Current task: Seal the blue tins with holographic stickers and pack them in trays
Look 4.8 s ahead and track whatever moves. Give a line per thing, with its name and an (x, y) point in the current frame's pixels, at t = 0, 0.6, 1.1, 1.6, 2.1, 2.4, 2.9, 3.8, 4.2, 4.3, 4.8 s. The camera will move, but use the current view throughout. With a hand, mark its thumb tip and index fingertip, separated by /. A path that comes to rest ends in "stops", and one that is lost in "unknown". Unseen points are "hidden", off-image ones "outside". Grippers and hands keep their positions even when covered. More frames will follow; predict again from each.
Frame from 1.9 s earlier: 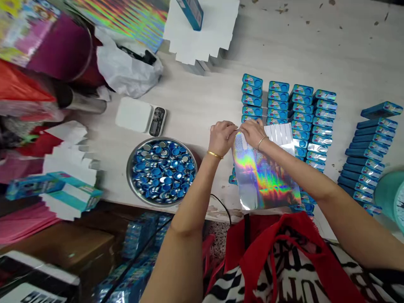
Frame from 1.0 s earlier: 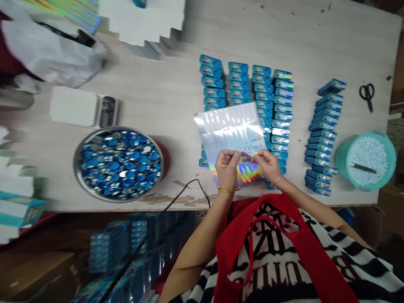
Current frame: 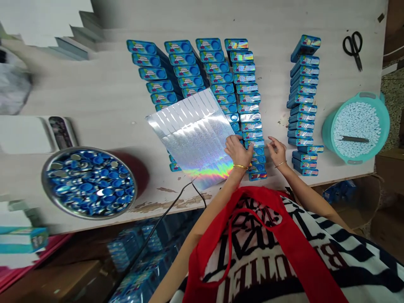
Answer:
holographic sticker sheet: (194, 138) (202, 140) (210, 149) (215, 146) (197, 143) (197, 143) (197, 143) (197, 143) (200, 146) (197, 146) (143, 186)
holographic sticker strip: hidden hidden hidden (140, 140) (221, 175) (258, 162) (259, 152) (255, 152) hidden hidden hidden
left hand: (252, 142)/(243, 139) (148, 114)/(140, 108) (138, 119)/(141, 119) (142, 142)/(141, 145) (212, 176)/(208, 179) (249, 161)/(248, 164) (252, 151)/(251, 153) (245, 147)/(235, 142) (158, 145)/(152, 148) (154, 146)/(152, 149) outside
right hand: (266, 144)/(264, 139) (199, 114)/(198, 107) (138, 111)/(149, 119) (133, 111)/(145, 115) (224, 177)/(231, 177) (265, 159)/(267, 166) (266, 149)/(266, 153) (272, 147)/(268, 138) (199, 137)/(194, 119) (185, 144)/(173, 124) (60, 212)/(45, 161)

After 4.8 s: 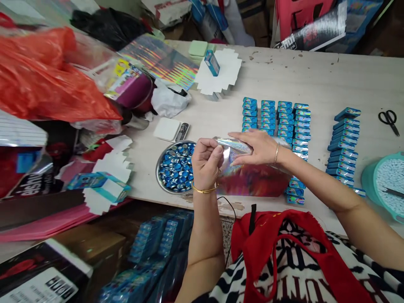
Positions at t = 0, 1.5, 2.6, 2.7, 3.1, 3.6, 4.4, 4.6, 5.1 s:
holographic sticker sheet: (247, 168) (255, 164) stops
holographic sticker strip: hidden (273, 139) (291, 163) (298, 173) (306, 181) (304, 185) (298, 185) (298, 186) hidden
left hand: (222, 146)/(218, 148) (272, 140)/(272, 138) (287, 160)/(280, 164) (294, 169)/(287, 172) (302, 178)/(296, 179) (298, 183)/(296, 184) (294, 183)/(288, 178) (292, 175)/(287, 172) (261, 138)/(262, 136)
right hand: (231, 163)/(228, 142) (273, 134)/(278, 143) (303, 161)/(293, 166) (305, 173)/(300, 179) (318, 179)/(310, 185) (311, 185)/(311, 190) (305, 191)/(299, 184) (308, 183)/(305, 175) (268, 150)/(264, 141)

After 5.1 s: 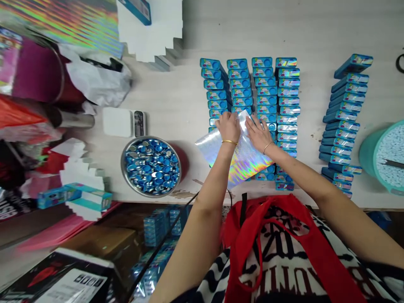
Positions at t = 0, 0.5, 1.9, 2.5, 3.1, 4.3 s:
long row of blue tins: (287, 145) (287, 145) (287, 145) (287, 145) (285, 145) (296, 151)
holographic sticker strip: hidden (245, 125) (287, 176) (286, 181) hidden hidden
left hand: (237, 118)/(239, 115) (244, 128)/(244, 130) (282, 178)/(280, 179) (289, 184)/(282, 171) (285, 187)/(292, 165) (304, 189)/(311, 169)
right hand: (248, 134)/(242, 122) (249, 133)/(243, 121) (294, 176)/(293, 179) (299, 175)/(299, 165) (273, 104)/(278, 89) (273, 118)/(276, 100)

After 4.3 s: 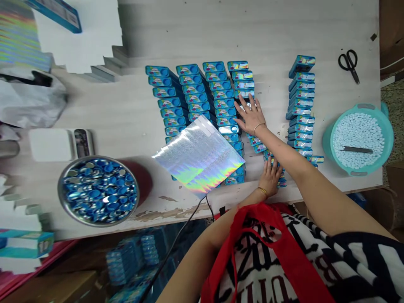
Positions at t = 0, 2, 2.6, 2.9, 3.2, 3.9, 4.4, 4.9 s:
holographic sticker sheet: (199, 157) (199, 157) (199, 157) (199, 157) (199, 157) (201, 158) (190, 142) (191, 136)
long row of blue tins: (265, 150) (278, 146) stops
group of four blue tins: (242, 79) (242, 79) (241, 83) (248, 82) (269, 78) (285, 79) stops
holographic sticker strip: hidden hidden hidden hidden hidden hidden (197, 107) (184, 107)
left hand: (278, 186)/(282, 165) (276, 157)/(270, 150) (255, 97)/(240, 80) (254, 96)/(246, 80) (272, 92)/(270, 78) (194, 129)/(189, 125) (189, 106)/(196, 104) (175, 103)/(175, 107)
right hand: (234, 120)/(234, 102) (303, 114)/(303, 97) (225, 61)/(225, 59) (236, 61)/(237, 64) (260, 60)/(259, 60) (210, 111)/(206, 97) (198, 102)/(203, 109) (197, 94)/(202, 97)

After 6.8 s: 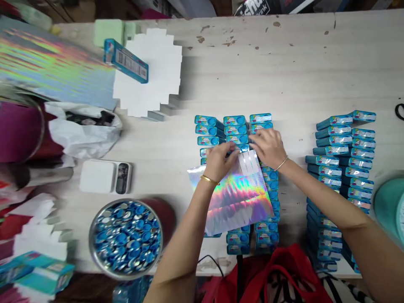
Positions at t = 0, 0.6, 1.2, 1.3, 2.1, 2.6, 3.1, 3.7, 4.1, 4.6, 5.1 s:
holographic sticker strip: hidden (239, 161) (238, 169) (234, 180) (268, 129) (265, 127) stops
holographic sticker strip: hidden hidden hidden hidden hidden hidden hidden (234, 163) (225, 185) (264, 155) (271, 137)
left hand: (237, 149)/(237, 146) (236, 160)/(236, 161) (239, 179)/(239, 182) (233, 181)/(229, 185) (259, 127)/(257, 132) (260, 129)/(250, 124) (246, 136)/(243, 131) (231, 164)/(236, 164) (219, 188)/(214, 192) (253, 154)/(248, 159) (262, 138)/(261, 139)
right hand: (252, 143)/(250, 138) (241, 158)/(245, 155) (241, 156)/(245, 155) (241, 156)/(243, 154) (278, 126)/(279, 133) (275, 127)/(274, 128) (269, 137)/(266, 129) (243, 166)/(241, 157) (243, 167)/(241, 158) (274, 152)/(276, 160) (280, 135)/(280, 140)

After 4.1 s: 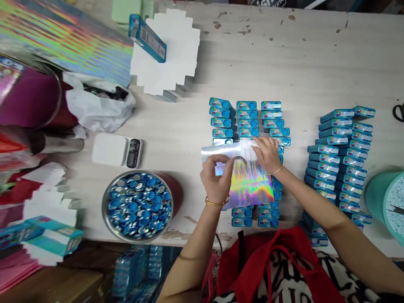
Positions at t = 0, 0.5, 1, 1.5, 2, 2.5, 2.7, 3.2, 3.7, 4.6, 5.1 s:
holographic sticker strip: (239, 157) (273, 136) (278, 124) (275, 124) stops
holographic sticker strip: hidden hidden hidden hidden (238, 144) (237, 153) (234, 163) (276, 142) (284, 132) (279, 131) (279, 131)
left hand: (233, 158)/(229, 162) (263, 135)/(258, 139) (270, 124)/(269, 125) (270, 124)/(260, 116) (235, 143)/(238, 141) (236, 159)/(237, 161) (230, 164)/(225, 167) (268, 140)/(263, 143) (277, 131)/(275, 133) (248, 136)/(249, 134) (229, 150)/(233, 149)
right hand: (253, 146)/(250, 140) (282, 133)/(283, 142) (286, 123)/(286, 128) (284, 127)/(279, 128) (249, 149)/(245, 140) (246, 150)/(243, 142) (251, 146)/(245, 142) (284, 138)/(284, 149) (291, 131)/(290, 135) (280, 140)/(276, 129) (243, 152)/(238, 145)

